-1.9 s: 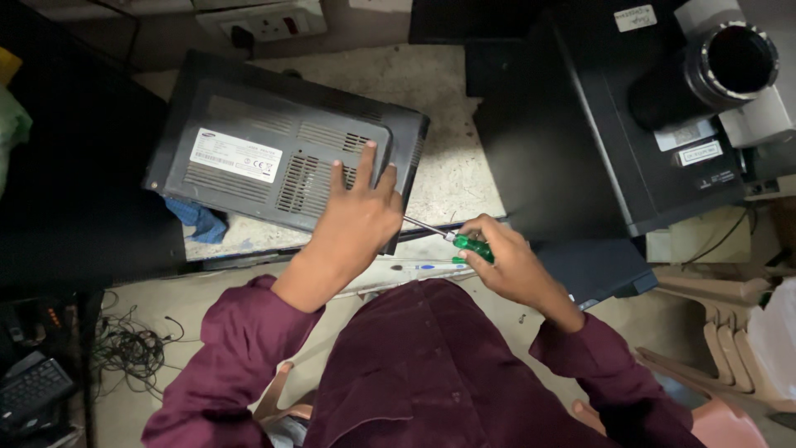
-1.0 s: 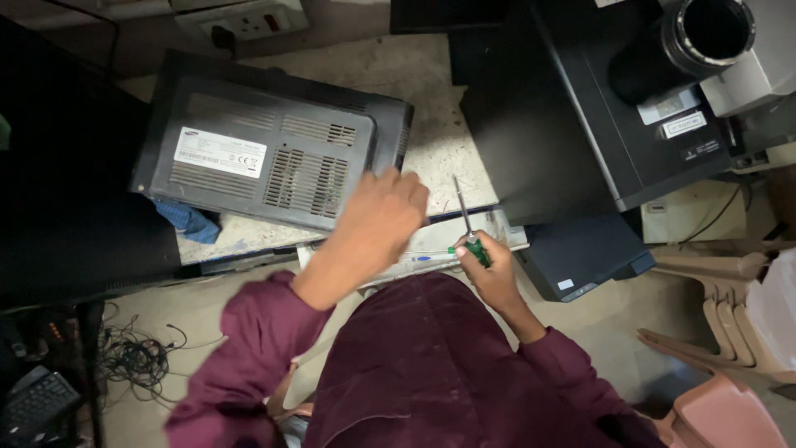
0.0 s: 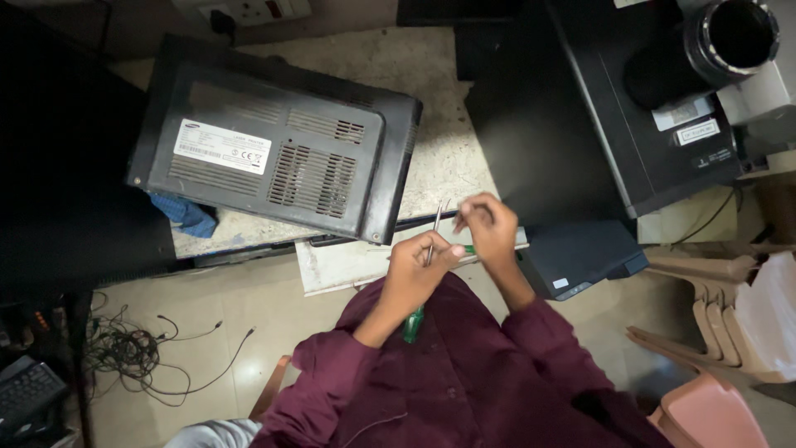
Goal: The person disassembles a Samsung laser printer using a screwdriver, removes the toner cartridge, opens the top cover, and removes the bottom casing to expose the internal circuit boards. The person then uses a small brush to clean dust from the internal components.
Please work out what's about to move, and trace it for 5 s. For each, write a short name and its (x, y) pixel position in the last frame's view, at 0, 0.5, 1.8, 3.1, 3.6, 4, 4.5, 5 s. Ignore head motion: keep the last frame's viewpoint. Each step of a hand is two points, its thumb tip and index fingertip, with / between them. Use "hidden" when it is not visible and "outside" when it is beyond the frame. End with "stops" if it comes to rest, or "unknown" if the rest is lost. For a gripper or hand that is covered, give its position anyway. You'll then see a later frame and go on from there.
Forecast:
black Samsung laser printer: (277, 141) (277, 141) (277, 141) (299, 131) (296, 130) (308, 137) (308, 140) (283, 135)
gray vented printer cover with label: (272, 149) (272, 149) (272, 149) (308, 107) (305, 105) (314, 109) (310, 108) (271, 102)
large green-handled screwdriver: (425, 271) (423, 264) (436, 254) (403, 49) (461, 188) (484, 179) (466, 181) (428, 123)
left hand: (458, 251)/(449, 263) (455, 260)/(441, 268) (399, 253)/(402, 222) (230, 207)/(199, 211) (296, 234)/(269, 241) (346, 274)/(313, 258) (348, 281)/(319, 256) (351, 246)/(324, 246)
right hand: (462, 205)/(462, 207) (465, 151)/(462, 139) (408, 255)/(411, 244) (396, 70)/(400, 58) (430, 198)/(425, 184) (472, 216)/(477, 189) (453, 199)/(459, 188) (426, 153)/(434, 139)

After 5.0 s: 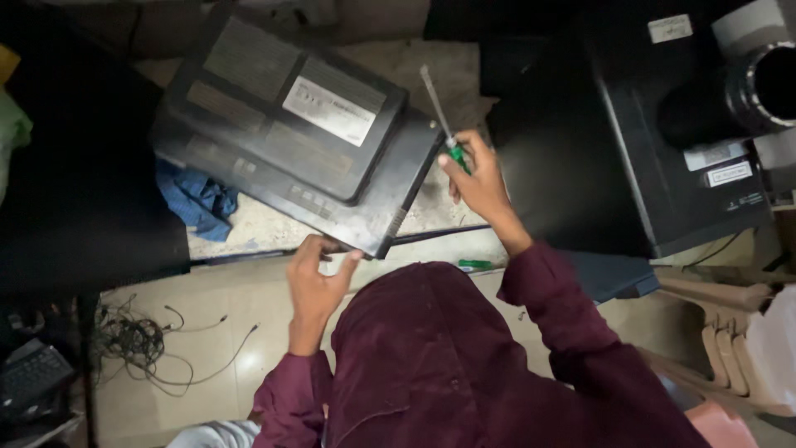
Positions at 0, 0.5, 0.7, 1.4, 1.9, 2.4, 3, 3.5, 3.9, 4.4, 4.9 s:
gray vented printer cover with label: (294, 102) (300, 100) (306, 87) (307, 84) (307, 85) (311, 87) (309, 90) (307, 87) stops
large green-handled screwdriver: (445, 129) (447, 178) (445, 179) (444, 174) (445, 175) (448, 168) stops
left hand: (362, 248)/(335, 247) (240, 15)/outside (248, 14)/(199, 10) (253, 8)/(202, 7) (255, 10)/(204, 9) (258, 13)/(211, 10) (257, 16)/(208, 12) (252, 13)/(205, 11) stops
right hand: (442, 160)/(450, 146) (463, 203)/(466, 184) (462, 202)/(463, 186) (460, 197)/(459, 181) (458, 196)/(458, 182) (473, 176)/(450, 177) (465, 186)/(460, 160) (474, 184)/(466, 166) (464, 177)/(461, 185) (462, 184)/(456, 173) (460, 178)/(454, 170)

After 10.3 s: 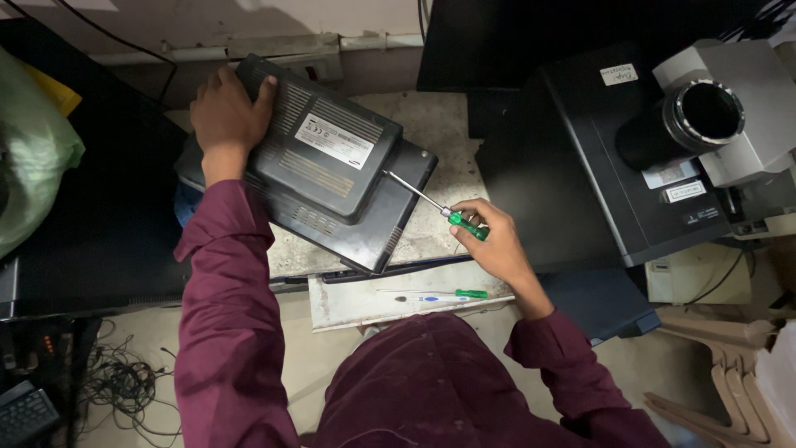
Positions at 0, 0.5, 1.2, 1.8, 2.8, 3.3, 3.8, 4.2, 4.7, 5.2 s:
black Samsung laser printer: (308, 167) (309, 166) (309, 166) (310, 168) (311, 166) (311, 166) (318, 161) (308, 173) (330, 190) (333, 187)
gray vented printer cover with label: (315, 137) (315, 137) (315, 136) (316, 137) (318, 136) (317, 136) (310, 135) (311, 149) (344, 176) (348, 174)
large green-handled screwdriver: (442, 209) (446, 284) (421, 290) stops
left hand: (271, 81)/(232, 79) (272, 82)/(231, 78) (270, 80)/(230, 76) (271, 81)/(230, 75) (271, 82)/(231, 76) (272, 83)/(232, 82) (277, 162)/(207, 152) (323, 241)/(258, 214) (254, 216)/(265, 163) (262, 282)/(236, 267)
right hand: (452, 229)/(454, 209) (457, 290)/(448, 281) (429, 274)/(426, 269) (383, 179)/(390, 165) (476, 202)/(481, 201) (477, 199)/(484, 198) (445, 127)/(437, 126) (407, 180)/(412, 168) (385, 306)/(385, 292) (434, 109)/(428, 100)

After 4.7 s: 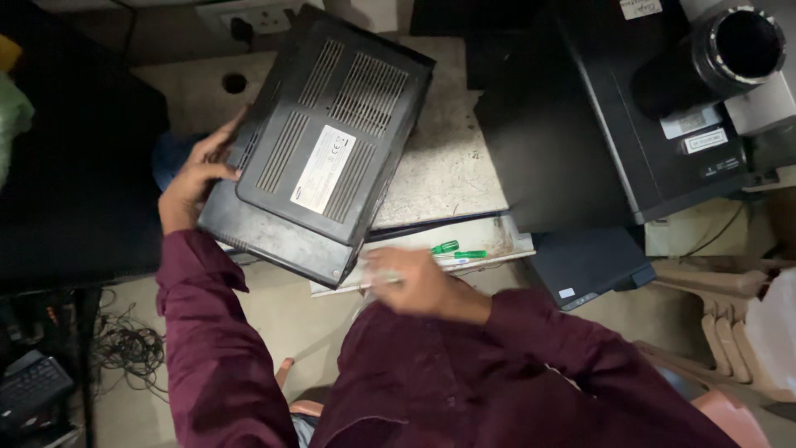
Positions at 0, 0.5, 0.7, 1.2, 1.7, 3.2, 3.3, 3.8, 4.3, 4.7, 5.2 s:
left hand: (235, 179)/(244, 119) (248, 252)/(220, 235) (259, 248)/(239, 227) (212, 170)/(216, 144) (235, 155)/(218, 117) (222, 139)/(220, 99) (204, 141)/(224, 97) (176, 145)/(230, 99) (269, 205)/(230, 156) (314, 225)/(250, 167) (311, 227)/(259, 172)
right hand: (382, 275)/(380, 260) (432, 57)/(425, 46) (441, 75)/(440, 69) (468, 144)/(475, 138) (425, 95)/(427, 55) (449, 75)/(426, 46) (451, 73)/(426, 44) (457, 82)/(427, 53) (440, 117)/(439, 76) (414, 196)/(439, 102) (408, 194)/(438, 104)

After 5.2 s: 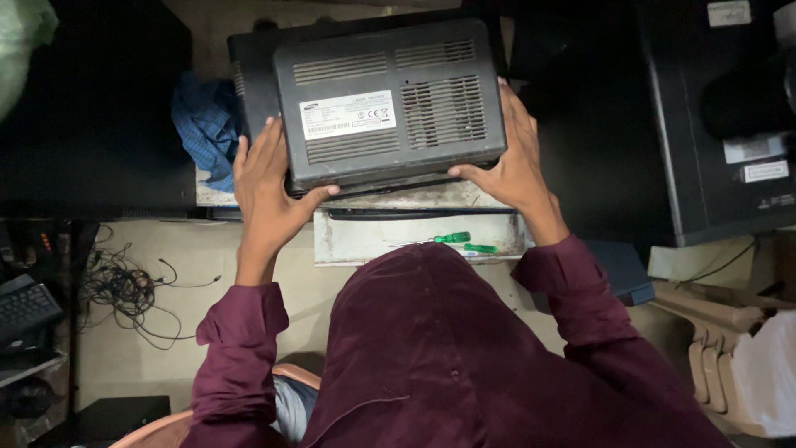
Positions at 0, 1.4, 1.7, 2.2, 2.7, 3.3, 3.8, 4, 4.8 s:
gray vented printer cover with label: (388, 103) (406, 43) (389, 41) (409, 89) (427, 70) (125, 65) (152, 105) (179, 121) (180, 119)
left hand: (342, 194)/(296, 128) (315, 156)/(262, 81) (307, 167)/(207, 55) (151, 256)/(176, 137) (271, 194)/(192, 56) (5, 171)/(1, 150) (111, 162)/(72, 120) (149, 151)/(105, 115) (155, 161)/(105, 121)
right hand: (446, 175)/(494, 85) (498, 132)/outside (489, 138)/(592, 5) (624, 90)/outside (692, 28)/(627, 14) (665, 47)/outside (611, 92)/(583, 65) (591, 113)/(566, 95) (559, 135)/(539, 125)

